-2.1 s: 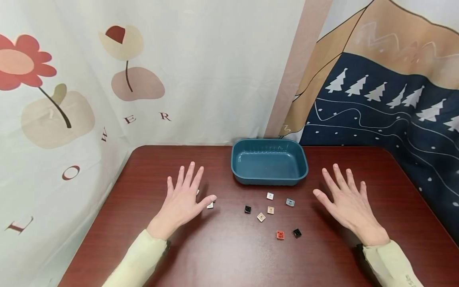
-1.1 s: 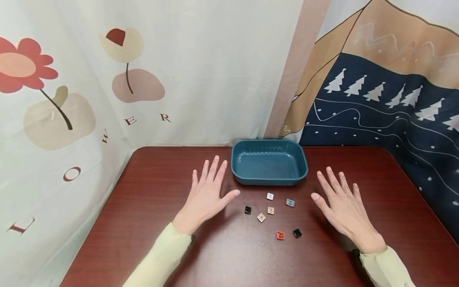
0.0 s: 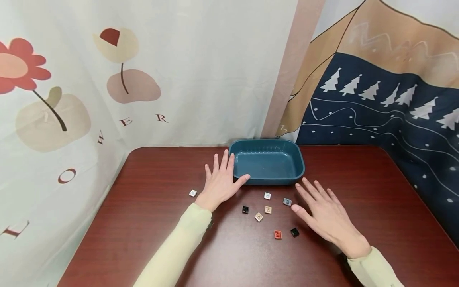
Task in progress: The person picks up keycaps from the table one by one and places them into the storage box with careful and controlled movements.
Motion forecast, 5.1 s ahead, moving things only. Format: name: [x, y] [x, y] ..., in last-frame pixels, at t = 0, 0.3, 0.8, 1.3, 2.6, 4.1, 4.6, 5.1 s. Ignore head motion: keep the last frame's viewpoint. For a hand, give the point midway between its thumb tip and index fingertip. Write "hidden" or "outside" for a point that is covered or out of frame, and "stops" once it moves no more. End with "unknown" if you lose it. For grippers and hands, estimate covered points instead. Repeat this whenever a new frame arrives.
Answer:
gray keycap: [287, 202] [287, 202] [287, 202] [286, 202] [288, 193] [273, 157] [271, 163] hidden
right hand: [289, 196] [281, 200] [280, 200] [280, 204] [280, 195] [265, 159] [262, 163] [261, 163]

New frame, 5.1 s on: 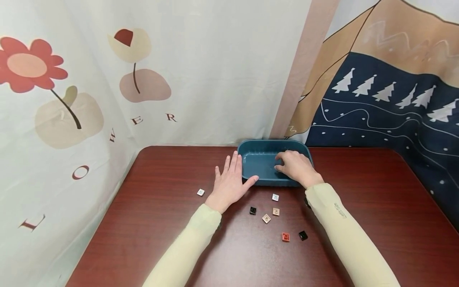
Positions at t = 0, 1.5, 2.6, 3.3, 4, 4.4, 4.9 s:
black keycap: [303, 235] [303, 235] [303, 235] [303, 235] [302, 226] [300, 207] [297, 186]
right hand: [269, 164] [281, 197] [288, 237] [293, 238] [291, 228] [290, 208] [288, 187]

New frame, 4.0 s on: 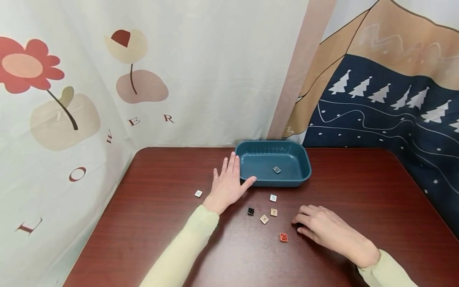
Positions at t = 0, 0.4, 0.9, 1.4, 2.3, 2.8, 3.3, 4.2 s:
black keycap: [300, 226] [298, 207] [295, 186] [287, 169] [276, 162] [272, 164] [270, 164] [270, 168]
right hand: [289, 229] [288, 209] [286, 187] [279, 171] [265, 164] [262, 166] [260, 165] [268, 170]

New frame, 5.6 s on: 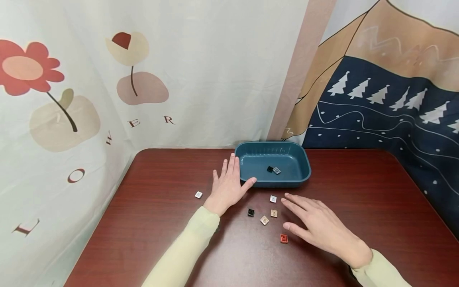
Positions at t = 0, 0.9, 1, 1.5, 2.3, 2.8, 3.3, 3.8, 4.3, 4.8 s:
red keycap: [284, 238] [284, 238] [284, 238] [283, 240] [284, 238] [286, 226] [287, 209] [285, 191] [282, 174] [277, 162]
right hand: [277, 214] [270, 242] [271, 243] [276, 243] [277, 240] [277, 229] [278, 211] [275, 194] [271, 177] [267, 163]

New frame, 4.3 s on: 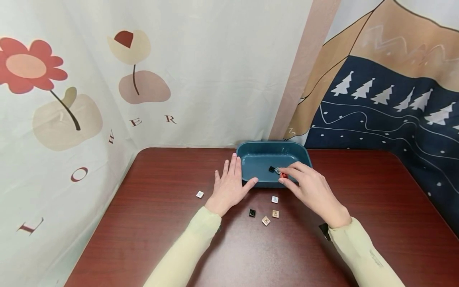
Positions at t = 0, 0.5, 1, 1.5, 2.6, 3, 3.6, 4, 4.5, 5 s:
red keycap: [284, 175] [279, 162] [271, 162] [265, 164] [264, 170] stops
right hand: [273, 177] [269, 163] [262, 164] [255, 166] [264, 169] [266, 182] [264, 205] [264, 216] [266, 218] [270, 221]

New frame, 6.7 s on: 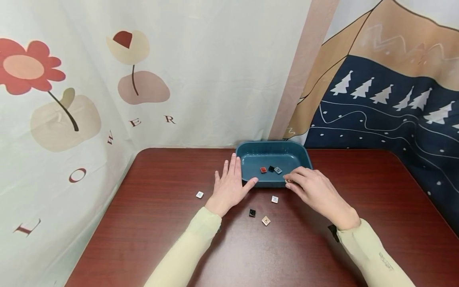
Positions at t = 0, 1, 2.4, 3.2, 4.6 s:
beige keycap: [289, 181] [288, 159] [284, 166] hidden [286, 167]
right hand: [280, 183] [279, 160] [278, 165] [271, 165] [264, 203]

